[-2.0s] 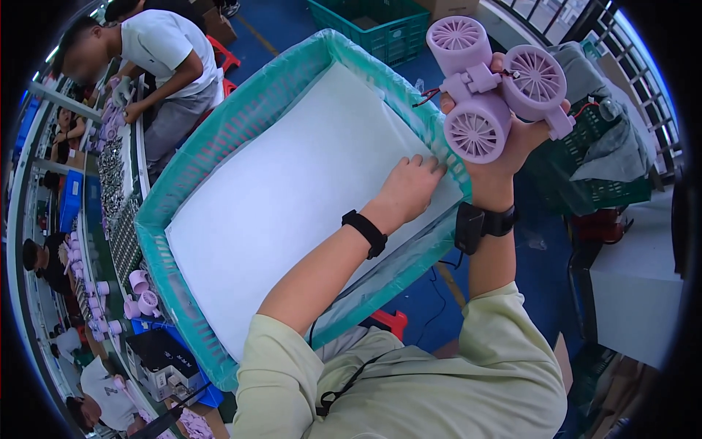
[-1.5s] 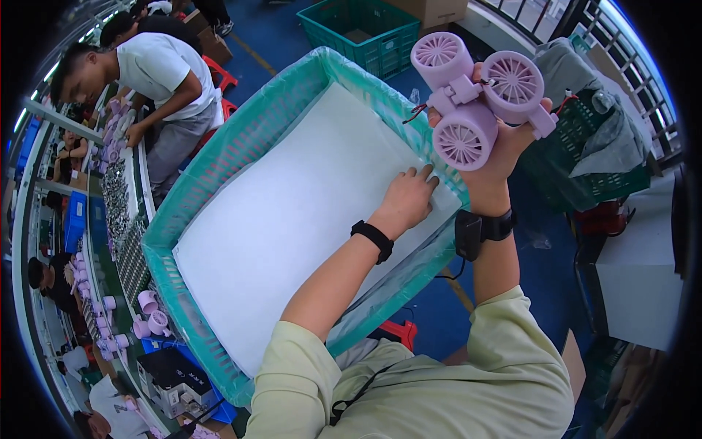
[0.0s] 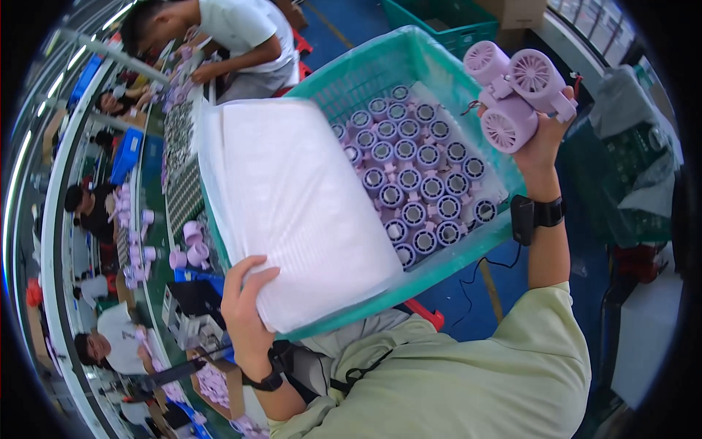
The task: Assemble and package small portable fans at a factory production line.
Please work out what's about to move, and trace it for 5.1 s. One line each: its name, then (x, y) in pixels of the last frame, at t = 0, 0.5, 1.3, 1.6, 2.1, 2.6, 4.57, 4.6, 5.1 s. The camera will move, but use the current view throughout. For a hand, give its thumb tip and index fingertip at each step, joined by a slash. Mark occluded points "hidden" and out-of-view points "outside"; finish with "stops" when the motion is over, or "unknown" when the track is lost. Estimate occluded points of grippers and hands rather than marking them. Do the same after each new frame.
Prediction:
bunch of three pink portable fans: (516, 93) (522, 92) (523, 92) (431, 105) (340, 126) (340, 133) (292, 171) stops
white foam packing sheets: (298, 209) (334, 183) (257, 232) (241, 244) (264, 235) (269, 243) (306, 209) (306, 211) (315, 218)
left hand: (275, 296)/(273, 273) (318, 248)/(331, 211) (204, 303)/(189, 288) (178, 318)/(167, 306) (244, 327)/(233, 312) (248, 330)/(236, 316) (316, 304)/(314, 318) (318, 302)/(316, 316) (323, 302)/(322, 311)
right hand: (577, 100)/(514, 66) (574, 97)/(522, 72) (580, 97)/(524, 71) (434, 74)/(418, 69) (333, 144)/(343, 115) (341, 155)/(349, 117) (308, 279)/(285, 264) (308, 279)/(285, 264) (318, 194)/(299, 162)

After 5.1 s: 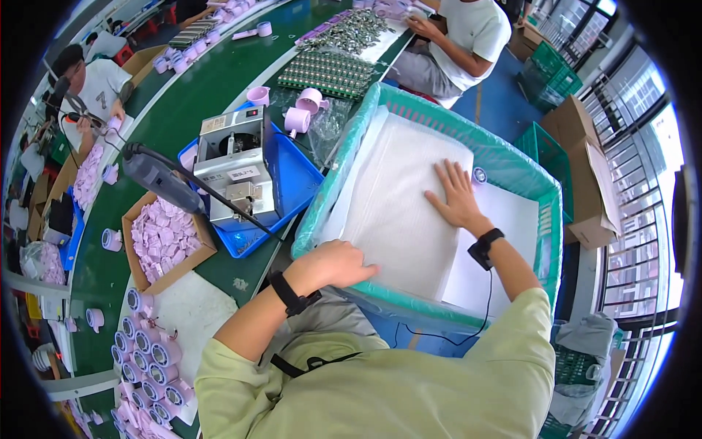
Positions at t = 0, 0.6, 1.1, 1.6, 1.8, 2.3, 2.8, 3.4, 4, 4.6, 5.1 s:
white foam packing sheets: (404, 203) (403, 202) (403, 202) (382, 209) stops
purple fan head with wires: (112, 239) (112, 239) (112, 239) (112, 239) (112, 239) (128, 208) (93, 240) (181, 326) (187, 309) (223, 248) (179, 274)
pink fan handle shell: hidden hidden hidden hidden hidden hidden (168, 431) (165, 435) (154, 436) (198, 324) (210, 315)
left hand: (376, 269)/(349, 273) (377, 269)/(350, 272) (377, 261)/(349, 265) (312, 345)/(304, 324) (237, 376)/(228, 364) (168, 429)/(167, 434) (177, 431)/(164, 435) (170, 438)/(162, 438) (157, 436)/(150, 435) (207, 338)/(198, 328) (210, 308)/(209, 292)

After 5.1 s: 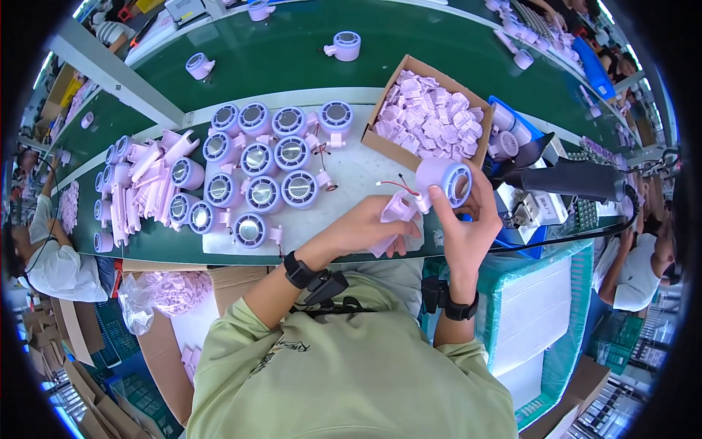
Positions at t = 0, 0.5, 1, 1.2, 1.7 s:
purple fan head with wires: (444, 182) (386, 176) (370, 168) stops
pink fan handle shell: (392, 223) (367, 227) (369, 222) (378, 224) (373, 230)
small pink plastic cap: hidden hidden (455, 147) (408, 209) (376, 204)
left hand: (409, 225)/(414, 209) (384, 207)/(400, 213) (371, 196)/(393, 189) (380, 215)/(393, 194) (376, 222)/(387, 200)
right hand: (438, 189)/(467, 164) (442, 155)/(447, 136) (456, 156)/(457, 141) (414, 207)/(416, 198) (393, 210)/(384, 196)

